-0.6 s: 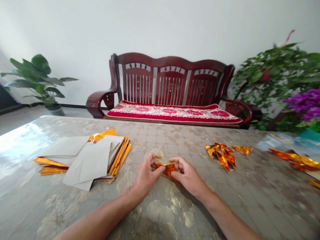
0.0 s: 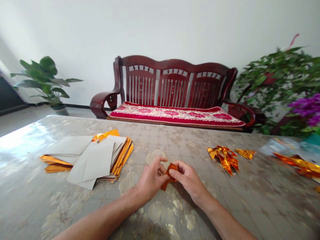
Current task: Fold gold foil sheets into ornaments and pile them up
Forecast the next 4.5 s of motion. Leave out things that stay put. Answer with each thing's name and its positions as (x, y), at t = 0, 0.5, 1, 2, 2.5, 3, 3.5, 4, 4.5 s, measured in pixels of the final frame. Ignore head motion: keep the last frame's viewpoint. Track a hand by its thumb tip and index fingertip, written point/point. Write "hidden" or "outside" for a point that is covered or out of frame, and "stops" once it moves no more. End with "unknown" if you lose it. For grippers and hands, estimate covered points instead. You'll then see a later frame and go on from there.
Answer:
folded gold foil sheet: (170, 174) (170, 169) (168, 177) (166, 167) (169, 166) (165, 167) (166, 166) (167, 169) (168, 170)
left hand: (169, 175)/(167, 162) (165, 170)/(167, 172) (168, 171)/(167, 178) (162, 158)/(160, 160) (165, 165)/(167, 161) (164, 164)/(164, 166) (164, 165)/(168, 158) (167, 166)/(170, 160) (168, 166)/(171, 164)
right hand: (169, 169)/(170, 171) (172, 167)/(175, 169) (172, 167)/(166, 163) (171, 167)/(169, 162) (173, 166)/(174, 158) (173, 166)/(177, 159) (171, 163)/(169, 164) stops

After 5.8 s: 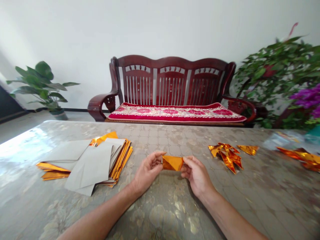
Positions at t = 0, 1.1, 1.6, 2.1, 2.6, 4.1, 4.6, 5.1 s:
folded gold foil sheet: (172, 163) (167, 162) (164, 163) (164, 163) (163, 166) (168, 180) (167, 178) (168, 176)
left hand: (164, 164)/(166, 154) (162, 161)/(157, 150) (158, 162)/(158, 151) (158, 160)/(154, 164) (160, 160)/(153, 165) (170, 173)/(168, 178) (168, 170)/(169, 178) (172, 167)/(169, 175)
right hand: (183, 157)/(185, 161) (178, 163)/(179, 163) (174, 167)/(176, 174) (177, 165)/(179, 173) (175, 166)/(170, 162) (171, 168)/(169, 167) (180, 160)/(175, 158) (175, 160)/(171, 163)

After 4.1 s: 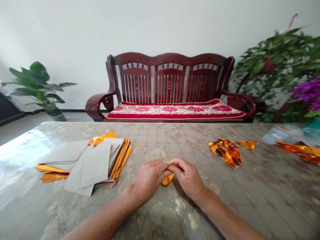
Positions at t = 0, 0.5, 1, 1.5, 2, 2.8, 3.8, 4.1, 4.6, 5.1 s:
folded gold foil sheet: (168, 177) (167, 176) (167, 174) (168, 176) (167, 175) (167, 177) (165, 175) (164, 176) (168, 166) (166, 166)
left hand: (170, 170)/(167, 176) (168, 168)/(168, 176) (171, 165)/(169, 173) (172, 165)/(170, 175) (167, 167)/(167, 175) (169, 167)/(169, 174) (166, 164)/(166, 175) (166, 165)/(164, 176) (165, 164)/(166, 164) (164, 161)/(160, 169)
right hand: (170, 166)/(168, 165) (179, 157)/(174, 156) (174, 158)/(170, 161) (173, 161)/(168, 162) (170, 162)/(168, 163) (169, 163)/(168, 165) (168, 166)/(166, 164) (167, 165)/(166, 165) (175, 157)/(175, 161) (171, 163)/(172, 163)

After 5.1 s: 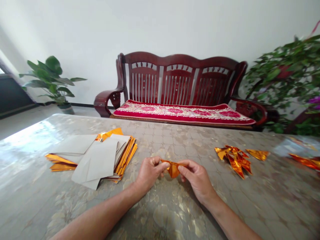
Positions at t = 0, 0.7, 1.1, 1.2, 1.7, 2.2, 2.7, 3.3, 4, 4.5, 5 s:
left hand: (171, 163)/(165, 171) (166, 160)/(164, 158) (166, 157)/(167, 159) (166, 156)/(168, 159) (168, 160)/(168, 160) (163, 162)/(162, 163) (164, 168)/(169, 169) (161, 171)/(165, 175) (161, 171)/(167, 173) (163, 171)/(172, 172) (168, 172)/(172, 174)
right hand: (178, 166)/(178, 166) (178, 167)/(176, 169) (179, 167)/(177, 168) (179, 167)/(177, 168) (180, 167)/(178, 168) (178, 168)/(175, 164) (178, 173)/(173, 170) (178, 178)/(175, 179) (179, 175)/(175, 175) (178, 174)/(171, 172) (178, 172)/(171, 171)

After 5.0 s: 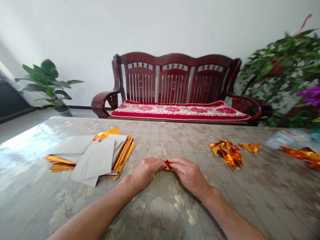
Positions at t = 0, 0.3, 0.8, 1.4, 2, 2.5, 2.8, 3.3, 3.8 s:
folded gold foil sheet: (167, 165) (169, 164) (168, 166) (164, 164) (168, 163) (165, 165) (164, 165) (163, 167) (162, 170)
left hand: (163, 167)/(168, 169) (164, 166)/(170, 167) (164, 168)/(170, 167) (161, 164)/(165, 162) (164, 164)/(164, 165) (161, 165)/(162, 166) (161, 165)/(160, 168) (159, 168)/(157, 173) (159, 173)/(157, 178)
right hand: (173, 167)/(166, 166) (175, 165)/(168, 164) (175, 167)/(168, 166) (172, 166)/(165, 166) (176, 163)/(170, 157) (170, 165)/(166, 163) (170, 165)/(164, 163) (168, 167)/(162, 165) (167, 170)/(161, 173)

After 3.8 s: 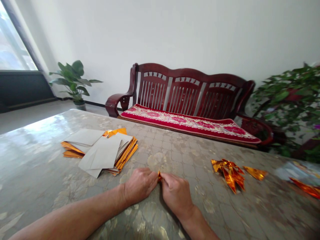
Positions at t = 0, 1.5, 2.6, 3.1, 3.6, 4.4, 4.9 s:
folded gold foil sheet: (159, 176) (162, 168) (162, 167) (163, 168) (163, 169) (160, 168) (161, 170)
left hand: (157, 178)/(154, 183) (157, 167)/(158, 170) (159, 166)/(163, 166) (161, 169)/(161, 172) (161, 170)/(160, 175) (158, 168)/(159, 166) (160, 171)/(155, 175)
right hand: (164, 177)/(158, 178) (169, 170)/(163, 163) (165, 170)/(162, 171) (166, 169)/(163, 171) (167, 170)/(163, 172) (166, 170)/(161, 165) (166, 171)/(162, 170)

